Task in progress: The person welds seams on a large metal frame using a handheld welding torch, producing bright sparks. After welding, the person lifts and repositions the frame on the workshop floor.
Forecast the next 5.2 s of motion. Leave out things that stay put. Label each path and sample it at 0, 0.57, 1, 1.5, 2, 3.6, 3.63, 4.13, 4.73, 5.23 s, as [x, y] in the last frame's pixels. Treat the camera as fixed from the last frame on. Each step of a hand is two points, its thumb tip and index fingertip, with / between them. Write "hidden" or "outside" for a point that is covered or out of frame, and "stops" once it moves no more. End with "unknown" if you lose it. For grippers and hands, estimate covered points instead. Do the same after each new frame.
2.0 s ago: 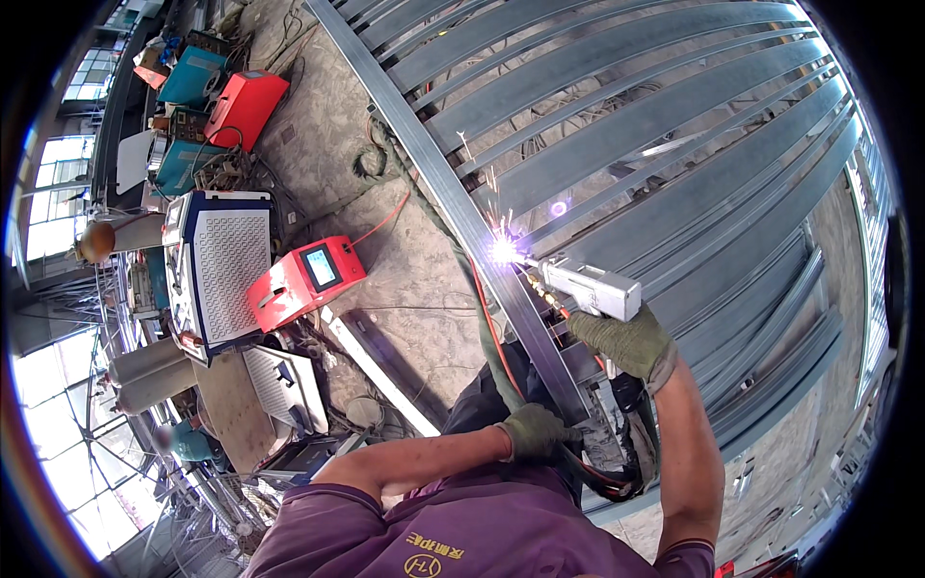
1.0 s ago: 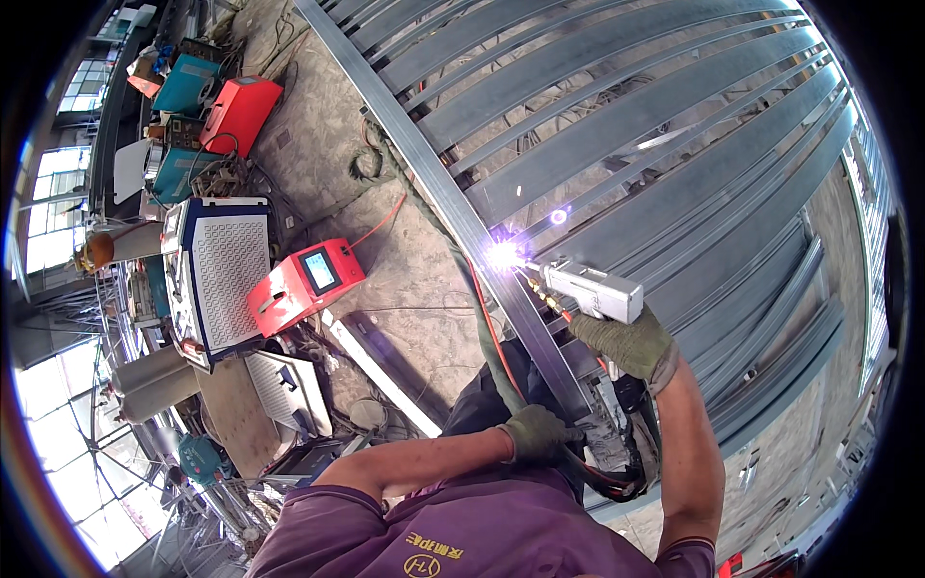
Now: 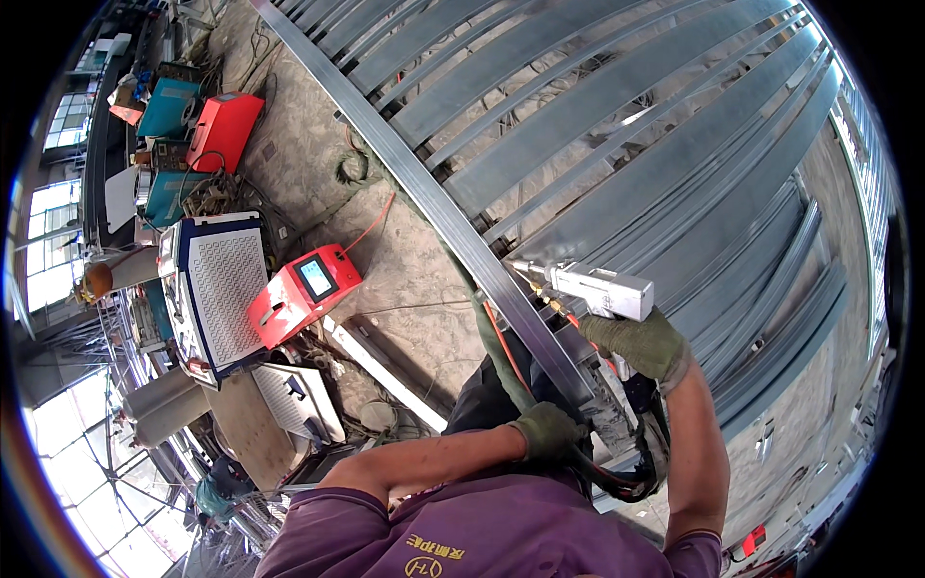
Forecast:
silver handheld welding torch: [600, 290] [596, 290] [594, 291] [596, 293] [598, 296] [603, 303] [603, 303] [606, 306] [608, 311] [610, 315]
right hand: [583, 328]/[582, 296] [579, 330]/[579, 295] [579, 332]/[580, 299] [581, 332]/[582, 302] [583, 333]/[583, 296] [587, 343]/[588, 312] [587, 343]/[588, 312] [589, 344]/[593, 317] [593, 351]/[596, 318] [594, 354]/[595, 322]

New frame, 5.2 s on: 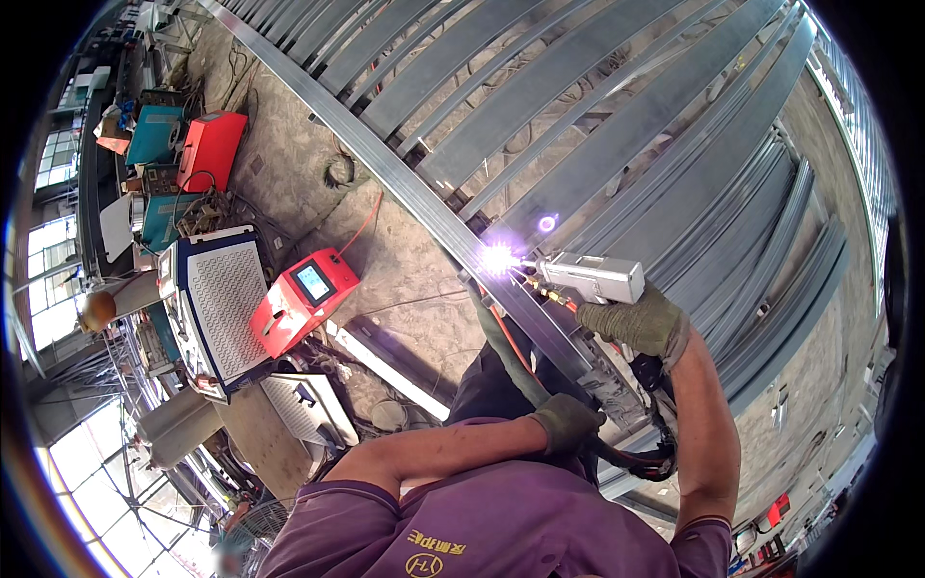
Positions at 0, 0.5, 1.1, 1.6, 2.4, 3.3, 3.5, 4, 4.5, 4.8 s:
silver handheld welding torch: [593, 277] [595, 280] [598, 283] [599, 287] [603, 293] [622, 307] [618, 309] stops
green-sleeved welding cable: [578, 436] [579, 438] [580, 441] [580, 442] [582, 445] [588, 455] stops
left hand: [578, 444]/[588, 425] [579, 446]/[588, 427] [581, 446]/[581, 436] [583, 448]/[590, 433] [582, 451]/[588, 436] [589, 460]/[593, 447] [591, 460]/[594, 448] [593, 459]/[596, 446] [593, 466]/[597, 451] [592, 469]/[595, 451]
right hand: [579, 318]/[579, 288] [581, 321]/[583, 288] [585, 323]/[584, 294] [586, 328]/[586, 293] [589, 331]/[590, 296] [605, 348]/[606, 315] [604, 350]/[604, 314] stops

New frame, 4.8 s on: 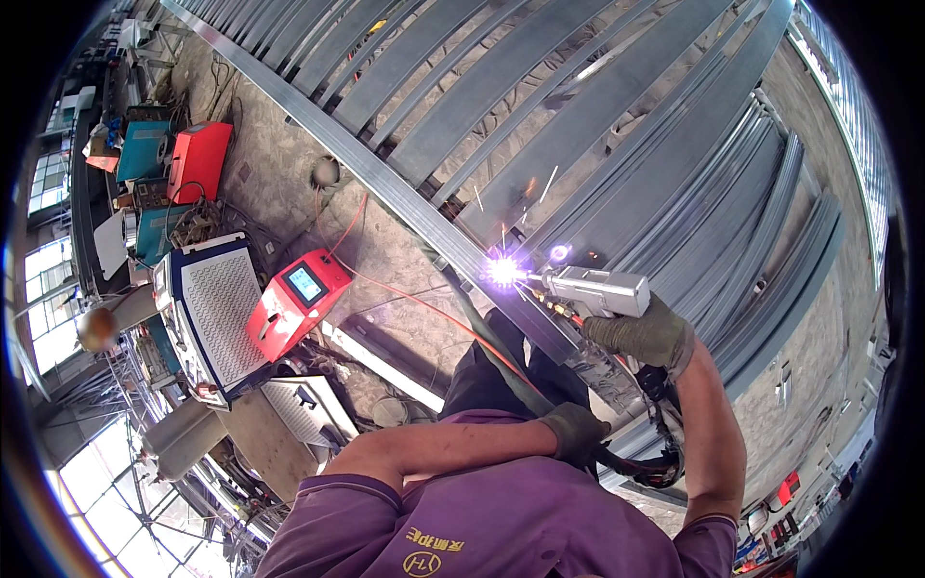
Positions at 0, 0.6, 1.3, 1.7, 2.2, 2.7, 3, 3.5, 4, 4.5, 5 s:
silver handheld welding torch: [598, 290] [601, 294] [617, 299] [607, 294] [598, 295] [596, 297] [598, 300] [616, 303] [628, 304] [617, 304] [612, 307]
green-sleeved welding cable: [584, 444] [584, 445] [582, 448] [581, 447] [582, 445] [581, 446] [579, 447] [578, 449] [599, 446] stops
left hand: [587, 454]/[589, 435] [586, 454]/[591, 438] [582, 460]/[584, 443] [581, 461]/[585, 441] [581, 458]/[587, 440] [584, 459]/[582, 443] [583, 461]/[583, 443] [581, 456]/[583, 444] [600, 455]/[599, 443] [603, 447]/[601, 439] [604, 446]/[602, 437]
right hand: [585, 334]/[582, 292] [586, 337]/[588, 298] [601, 339]/[602, 305] [594, 331]/[592, 303] [585, 335]/[587, 302] [584, 340]/[582, 296] [584, 340]/[582, 298] [599, 342]/[600, 310] [613, 339]/[610, 311] [607, 347]/[601, 311] [604, 347]/[598, 309]

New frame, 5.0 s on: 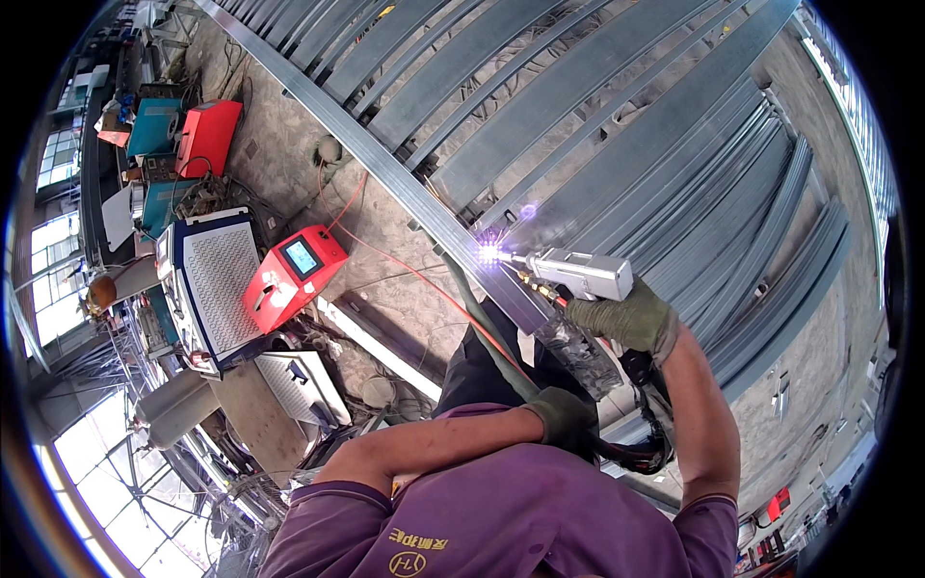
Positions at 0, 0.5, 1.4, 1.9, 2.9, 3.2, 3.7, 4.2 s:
silver handheld welding torch: [581, 273] [581, 275] [583, 279] [585, 281] [588, 287] [590, 289] stops
right hand: [569, 312]/[569, 276] [567, 316]/[568, 279] [569, 316]/[573, 286] [569, 320]/[576, 286] [572, 330]/[580, 289] [572, 333]/[580, 292] [574, 335]/[581, 296] [575, 338]/[582, 299]

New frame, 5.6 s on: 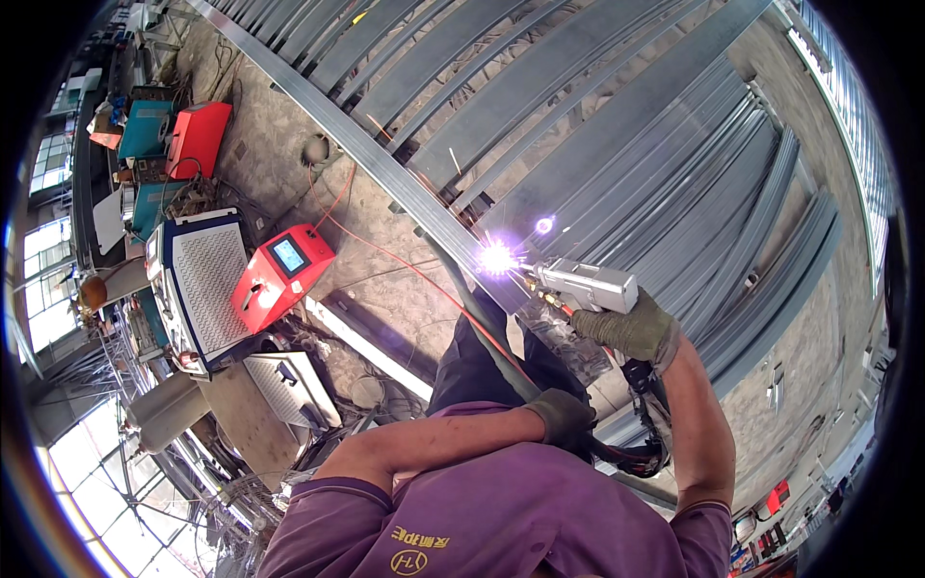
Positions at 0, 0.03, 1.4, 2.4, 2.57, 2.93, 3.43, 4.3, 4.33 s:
silver handheld welding torch: [588, 285] [589, 285] [694, 226] [519, 298] [514, 312] [514, 312] [514, 312] hidden hidden
large slatted metal frame: [491, 92] [491, 92] [491, 92] [491, 92] [491, 92] [491, 92] [491, 92] outside outside
green-sleeved welding cable: [574, 433] [574, 434] [555, 418] [546, 295] [549, 298] [549, 298] [549, 298] hidden hidden
left hand: [574, 429]/[573, 423] [574, 430]/[573, 423] [551, 423]/[545, 407] [508, 325]/[489, 309] [499, 326]/[479, 299] [559, 341]/[541, 320] [560, 326]/[539, 316] [524, 143]/[540, 133] [524, 145]/[537, 129]
right hand: [572, 327]/[577, 291] [572, 327]/[576, 291] [679, 239]/[672, 237] [624, 350]/[623, 346] [619, 386]/[613, 388] [654, 422]/[652, 421] [694, 389]/[690, 388] [784, 168]/[778, 178] [783, 148]/[776, 159]

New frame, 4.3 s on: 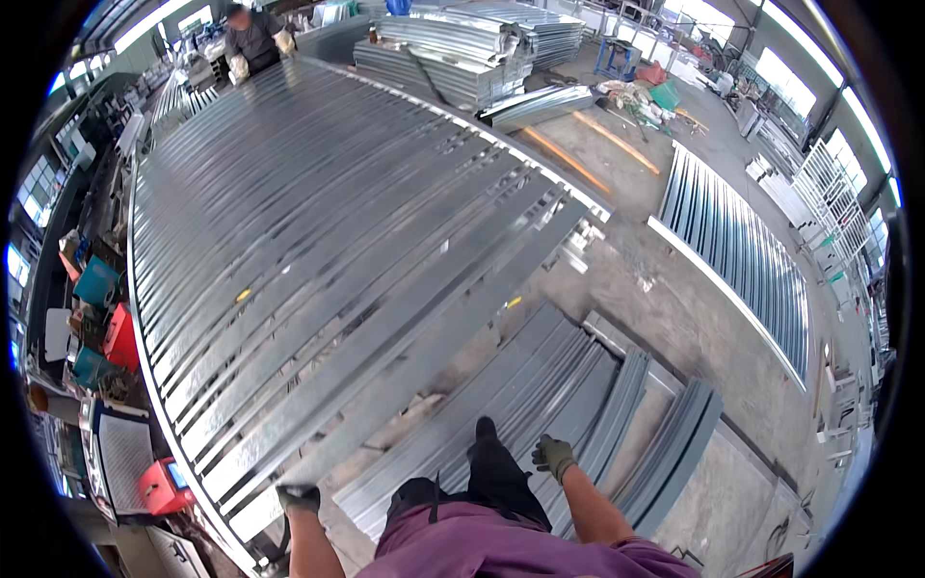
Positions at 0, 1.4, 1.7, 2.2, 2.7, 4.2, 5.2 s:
large slatted metal frame: [311, 238] [258, 208] [263, 200] [283, 192] [313, 177] [474, 132] [493, 143]
left hand: [277, 477]/[292, 463] [300, 515]/[314, 506] [292, 508]/[310, 499] [301, 504]/[316, 492] [306, 487]/[324, 477] [459, 354]/[471, 347] [453, 351]/[459, 345]
right hand: [543, 437]/[538, 447] [531, 291]/[523, 310] [529, 295]/[513, 307] [519, 293]/[514, 306] [526, 288]/[521, 306] [635, 256]/[642, 258] [630, 261]/[633, 268]

